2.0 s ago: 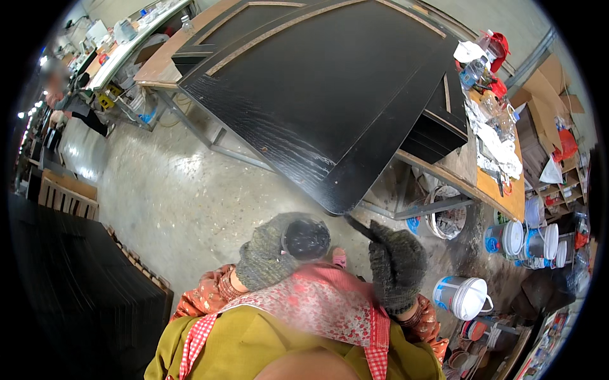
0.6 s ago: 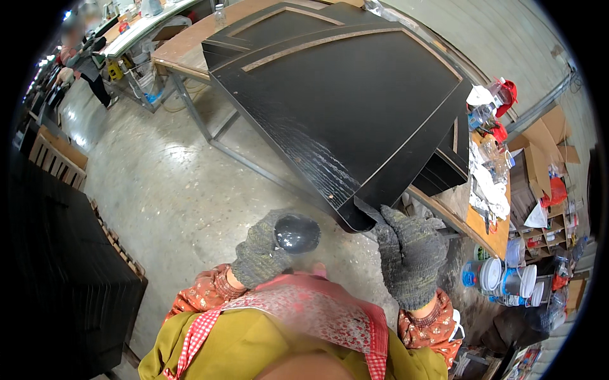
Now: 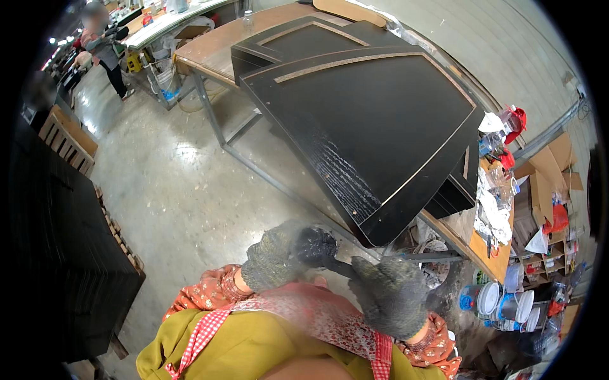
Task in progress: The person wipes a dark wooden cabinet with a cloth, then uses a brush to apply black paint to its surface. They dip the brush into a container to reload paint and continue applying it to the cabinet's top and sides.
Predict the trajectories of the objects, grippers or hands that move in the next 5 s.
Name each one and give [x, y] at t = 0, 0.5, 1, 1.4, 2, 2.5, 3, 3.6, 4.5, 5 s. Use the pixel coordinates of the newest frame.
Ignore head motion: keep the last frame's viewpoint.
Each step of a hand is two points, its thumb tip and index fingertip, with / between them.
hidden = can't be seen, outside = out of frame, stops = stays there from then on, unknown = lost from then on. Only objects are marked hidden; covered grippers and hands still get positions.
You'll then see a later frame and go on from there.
small cup of black paste: [315, 247] [291, 247] [412, 266] [456, 242] [495, 183] [475, 185] [475, 185] [475, 185] hidden hidden
narrow black putty knife: [340, 267] [369, 267] [465, 275] [477, 247] [510, 235] [505, 233] [507, 232] [506, 234] [496, 215] [505, 223]
clear plastic cut-bottle cover: hidden hidden [500, 173] [500, 173] [500, 173] [500, 173] [494, 175] [512, 167] [502, 179] [502, 179]
large white cloth: [495, 217] [495, 217] [495, 217] [495, 217] [495, 217] [495, 217] [495, 217] [495, 217] [495, 217] [526, 208]
left hand: [319, 262]/[314, 228] [314, 264]/[310, 240] [426, 280]/[427, 261] [467, 254]/[467, 240] [501, 191]/[496, 181] [479, 178]/[480, 174] [486, 178]/[488, 167] [504, 173]/[507, 154] [487, 208]/[492, 194] [518, 195]/[518, 189]
right hand: [361, 284]/[359, 262] [380, 288]/[379, 267] [471, 283]/[471, 275] [486, 258]/[483, 257] [511, 243]/[508, 241] [510, 238]/[506, 243] [513, 235]/[506, 240] [511, 238]/[505, 242] [501, 227]/[499, 222] [525, 245]/[522, 242]

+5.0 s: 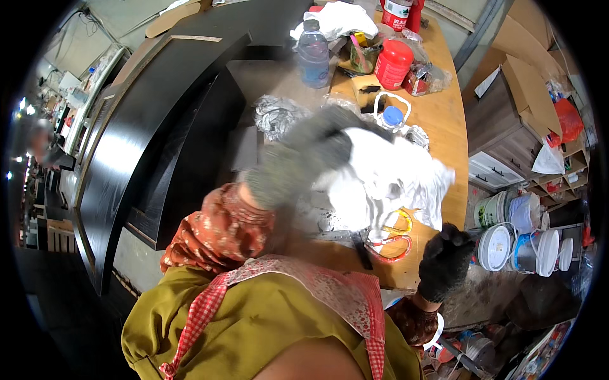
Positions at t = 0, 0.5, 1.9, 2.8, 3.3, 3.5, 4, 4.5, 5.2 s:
narrow black putty knife: [394, 200] [423, 212] [422, 192] [359, 166] [418, 79] [396, 82] [435, 122] [455, 125] [382, 125]
large white cloth: [385, 180] [279, 214] [287, 221] stops
flat black rectangular block: hidden [333, 186] [241, 124] [285, 173] [293, 172] [286, 167] [281, 169] [289, 148] [292, 137]
clear jug top with blue cap: [389, 122] [389, 122] [389, 122] [389, 122] [389, 122] [374, 136] [382, 175] [381, 200] [381, 200]
left hand: [337, 153]/[349, 131] [232, 157]/[236, 138] [190, 158]/[228, 85] [245, 156]/[289, 147] [257, 158]/[305, 155] [250, 160]/[291, 158] [256, 181]/[290, 161] [283, 185]/[287, 175] [285, 158]/[292, 140]
right hand: [463, 242]/[452, 236] [415, 244]/[415, 229] [436, 217]/[428, 203] [399, 177]/[391, 166] [386, 118]/[402, 91] [380, 118]/[390, 97] [400, 181]/[423, 148] [447, 134]/[434, 122] [390, 151]/[393, 132]

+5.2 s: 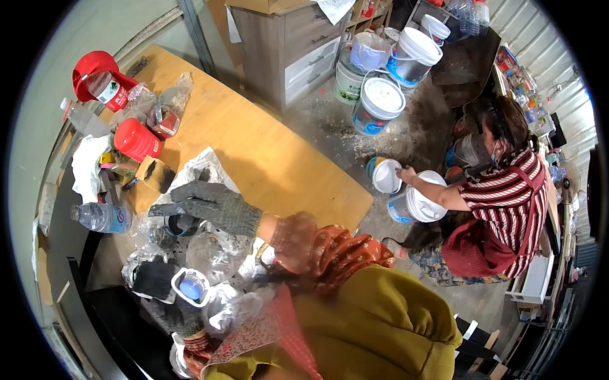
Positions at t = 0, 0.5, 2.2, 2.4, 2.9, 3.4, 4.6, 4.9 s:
narrow black putty knife: [165, 209] hidden [186, 209] [184, 205] [176, 223] hidden [182, 211] [178, 211]
flat black rectangular block: [155, 279] [156, 297] [172, 279] [174, 269] [176, 266] [173, 272] [175, 260] [173, 261]
left hand: [169, 292]/[159, 276] [153, 322]/[146, 290] [165, 296]/[166, 261] [161, 284]/[176, 255] [155, 282]/[174, 248] [186, 274]/[170, 254] [198, 260]/[183, 238] [196, 268]/[178, 253]
right hand: [189, 212]/[176, 198] [209, 238]/[200, 214] [192, 204]/[184, 195] [191, 196]/[188, 192] [187, 214]/[180, 211] [203, 253]/[183, 244] [196, 198]/[190, 197] [193, 201]/[185, 197]

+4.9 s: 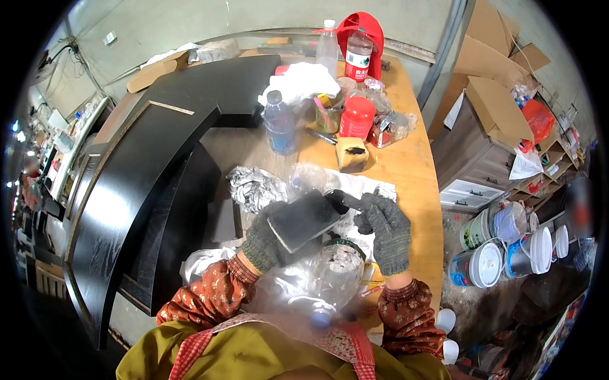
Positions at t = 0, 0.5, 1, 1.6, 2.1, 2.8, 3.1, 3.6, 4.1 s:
narrow black putty knife: [350, 201] [329, 229] [327, 204] [321, 221] [320, 217] [314, 222] [322, 238] hidden hidden
flat black rectangular block: [304, 220] [289, 215] [289, 230] [277, 215] [283, 229] [271, 217] [278, 219] [284, 234] [286, 232]
left hand: [313, 244]/[314, 220] [302, 237]/[297, 214] [286, 241]/[282, 218] [275, 235]/[265, 201] [270, 236]/[272, 210] [267, 232]/[261, 202] [277, 232]/[272, 206] [283, 244]/[280, 218] [287, 245]/[282, 217]
right hand: [369, 210]/[364, 201] [355, 246]/[347, 232] [350, 204]/[342, 198] [350, 242]/[345, 226] [343, 215]/[337, 207] [341, 241]/[331, 225] [342, 246]/[335, 232] [335, 229]/[328, 215] [341, 239]/[332, 230]

